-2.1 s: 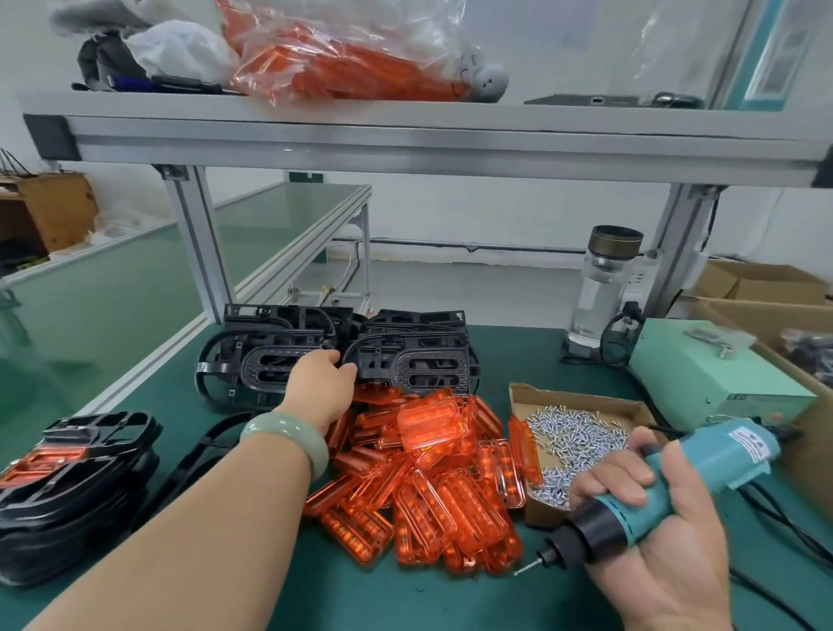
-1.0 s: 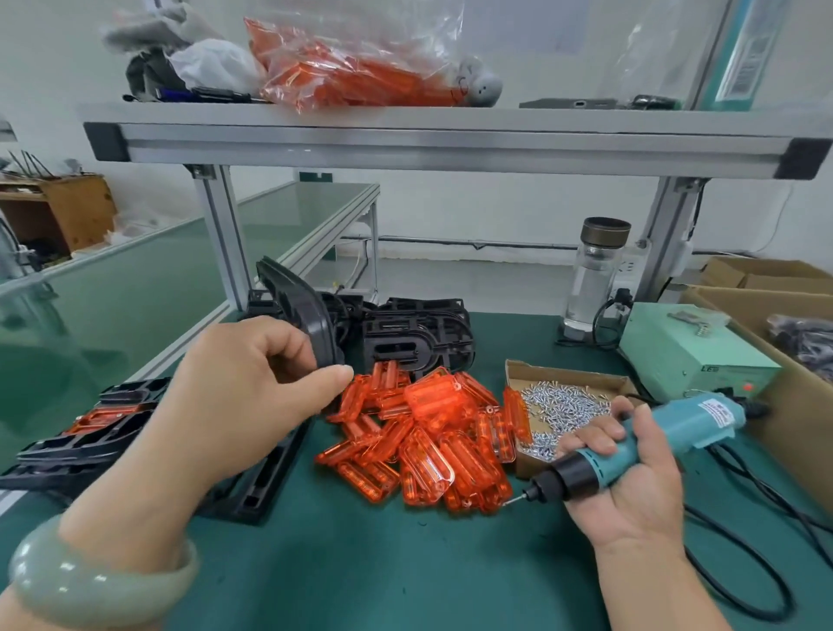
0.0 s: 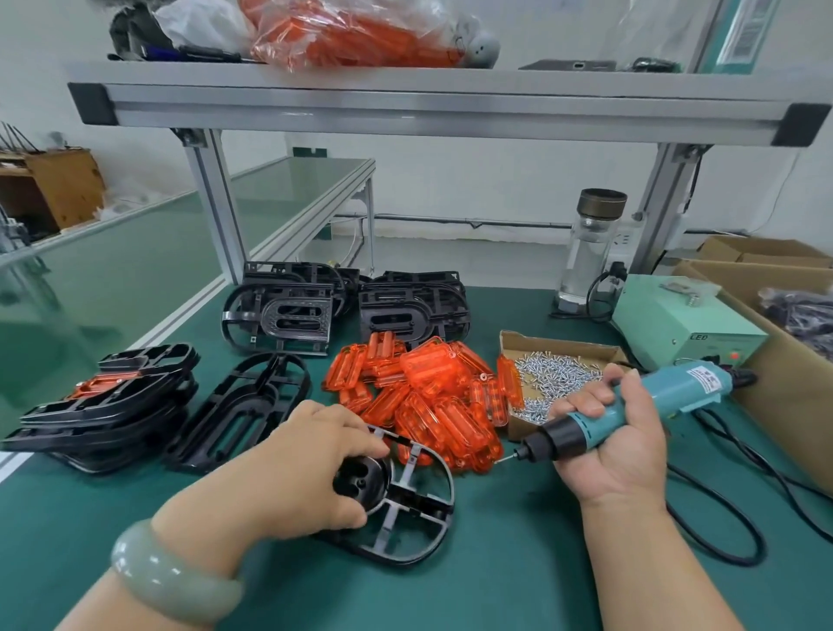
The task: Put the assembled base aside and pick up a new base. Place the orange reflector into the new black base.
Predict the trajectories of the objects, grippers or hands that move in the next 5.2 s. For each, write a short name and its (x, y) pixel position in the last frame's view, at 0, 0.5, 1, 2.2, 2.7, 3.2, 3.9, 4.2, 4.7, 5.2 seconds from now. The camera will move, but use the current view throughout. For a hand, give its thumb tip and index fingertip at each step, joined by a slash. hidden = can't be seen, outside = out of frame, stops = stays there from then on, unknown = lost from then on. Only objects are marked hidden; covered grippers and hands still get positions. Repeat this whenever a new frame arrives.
black plastic base: (362, 492) (375, 507) (437, 535) stops
orange reflector: (431, 364) (431, 364) (431, 364) (448, 361) (466, 433) (483, 457) (406, 424) (369, 432) (399, 529) (405, 522)
left hand: (376, 504)/(400, 433) (402, 532)/(415, 426) (470, 548)/(457, 450) (447, 377)/(446, 331) (473, 475)/(469, 388) (483, 501)/(476, 402) (398, 444)/(405, 386) (364, 389)/(397, 388) (418, 496)/(418, 509) (416, 499)/(427, 503)
right hand: (624, 367)/(614, 372) (633, 366)/(621, 373) (645, 368)/(630, 372) (629, 360)/(614, 363) (621, 363)/(606, 365) (622, 364)/(604, 366) (621, 363)/(604, 367) (617, 366)/(601, 366) (611, 362)/(596, 367) (608, 366)/(593, 370)

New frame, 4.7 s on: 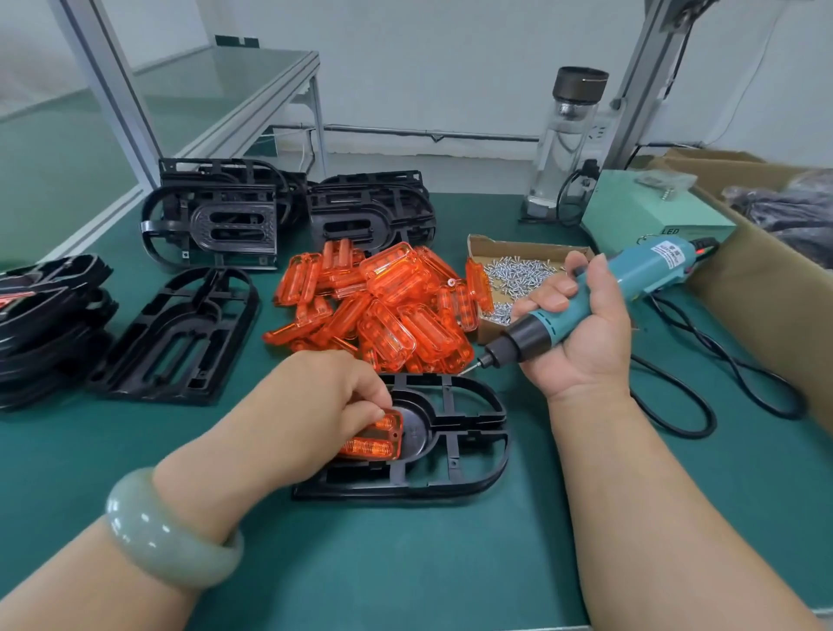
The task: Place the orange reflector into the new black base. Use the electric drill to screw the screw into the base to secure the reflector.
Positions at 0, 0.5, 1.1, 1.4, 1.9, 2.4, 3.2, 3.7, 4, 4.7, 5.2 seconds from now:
teal electric screwdriver: (592, 298) (591, 298) (591, 298) (597, 294) (616, 294) (625, 290) (617, 292) (615, 301) (602, 301) (591, 311) (597, 308)
black plastic base: (404, 440) (404, 440) (404, 440) (425, 440) (433, 442) stops
orange reflector: (366, 436) (372, 428) (375, 434) (396, 434) (403, 423) stops
left hand: (386, 404)/(387, 415) (384, 407)/(396, 410) (376, 426)/(397, 415) (402, 424)/(425, 416) (435, 359)/(449, 367) (507, 293)/(521, 292) (503, 238)/(510, 242) (369, 280)/(376, 251) (357, 314)/(364, 301) (398, 344)/(417, 343) (416, 351)/(436, 351)
right hand: (589, 253)/(573, 260) (586, 258)/(569, 263) (594, 255)/(572, 260) (601, 252)/(580, 255) (623, 249)/(600, 250) (637, 246)/(613, 245) (634, 246)/(609, 247) (626, 253)/(609, 256) (613, 247)/(599, 258) (618, 261)/(589, 264) (618, 259)/(593, 263)

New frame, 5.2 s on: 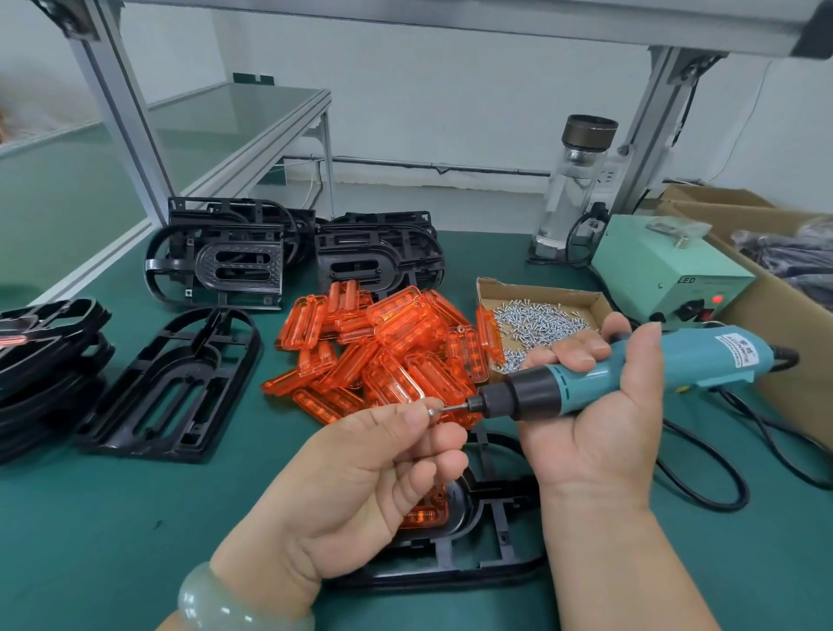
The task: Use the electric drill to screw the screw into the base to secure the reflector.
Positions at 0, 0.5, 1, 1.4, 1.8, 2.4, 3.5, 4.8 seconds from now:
teal electric screwdriver: (622, 372) (624, 373) (627, 372) (628, 373) (629, 375) (632, 376) (644, 371) (607, 336)
small silver screw: (432, 411) (437, 409) (437, 409) (439, 409) (443, 406) (434, 407) (451, 444) (446, 486)
left hand: (429, 418)/(450, 419) (429, 410)/(450, 416) (432, 406)/(453, 406) (434, 408)/(455, 409) (442, 397)/(460, 419) (435, 414)/(444, 396) (426, 483)/(437, 475) (425, 477)/(434, 468)
right hand: (644, 320)/(617, 324) (638, 319)/(614, 321) (642, 322)/(619, 322) (646, 322)/(620, 319) (648, 323)/(623, 325) (647, 325)/(626, 324) (619, 315)/(610, 334) (535, 315)/(543, 321)

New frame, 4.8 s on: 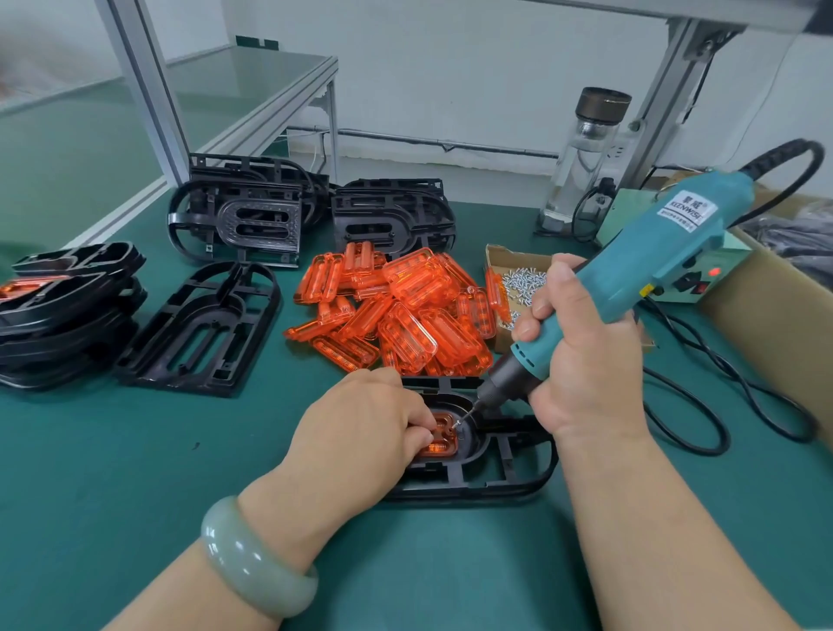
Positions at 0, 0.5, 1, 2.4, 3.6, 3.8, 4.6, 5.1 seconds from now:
teal electric screwdriver: (612, 284) (584, 266) (579, 260) (634, 285) (638, 305) (640, 304) (633, 307) (636, 326)
left hand: (437, 414)/(445, 409) (439, 413)/(447, 406) (439, 410)/(447, 404) (442, 414)/(447, 411) (522, 300)/(528, 306) (528, 294)/(528, 308) (470, 259)/(483, 234) (430, 349)/(426, 324)
right hand: (547, 265)/(554, 270) (507, 266)/(509, 255) (502, 268)/(503, 257) (588, 255)/(582, 256) (658, 276)/(606, 264) (657, 275)/(607, 265) (639, 264)/(606, 263) (636, 282)/(622, 282)

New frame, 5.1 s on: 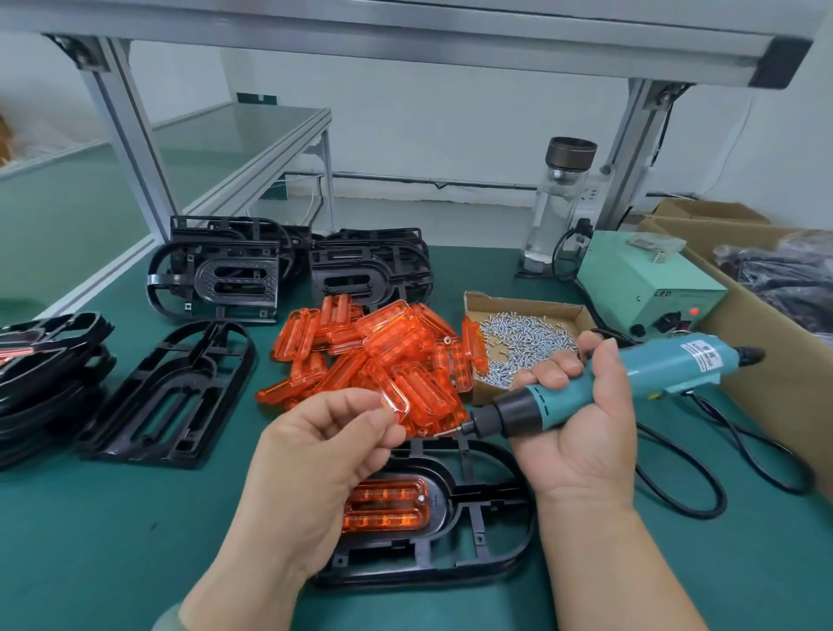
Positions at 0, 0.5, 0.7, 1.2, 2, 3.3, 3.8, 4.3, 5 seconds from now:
teal electric screwdriver: (605, 384) (601, 389) (600, 390) (602, 388) (608, 386) (608, 388) (605, 390) (592, 386) (511, 359)
black plastic base: (426, 513) (426, 513) (426, 513) (426, 513) (426, 513) (426, 513) (426, 513) (422, 513) (399, 523)
small silver screw: hidden hidden (426, 427) (433, 427) (439, 423) (442, 421) (430, 426) (419, 443) (344, 497)
left hand: (389, 420)/(386, 392) (407, 420)/(419, 421) (413, 424)/(428, 424) (425, 426)/(444, 428) (429, 413)/(445, 431) (429, 419)/(444, 425) (392, 424)/(395, 398) (359, 517)/(364, 481) (361, 519)/(360, 483)
right hand: (601, 339)/(588, 338) (608, 341)/(591, 345) (613, 342)/(593, 343) (611, 338)/(592, 340) (612, 339)/(593, 338) (615, 339)/(599, 341) (616, 339)/(594, 344) (586, 338)/(574, 343) (451, 320)/(464, 334)

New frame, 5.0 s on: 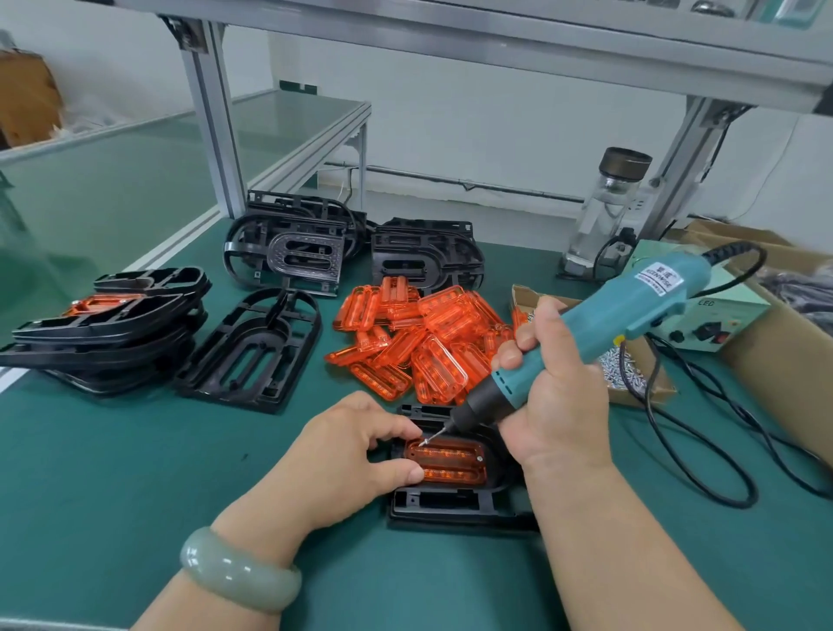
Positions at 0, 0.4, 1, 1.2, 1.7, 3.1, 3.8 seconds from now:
teal electric screwdriver: (586, 336) (570, 325) (553, 316) (535, 303) (495, 284) (507, 293) (510, 293)
right hand: (533, 298)/(541, 312) (509, 302)/(518, 306) (487, 304)/(492, 301) (464, 302)/(472, 293) (424, 307)/(432, 284) (425, 319)/(435, 297) (430, 310)/(438, 293)

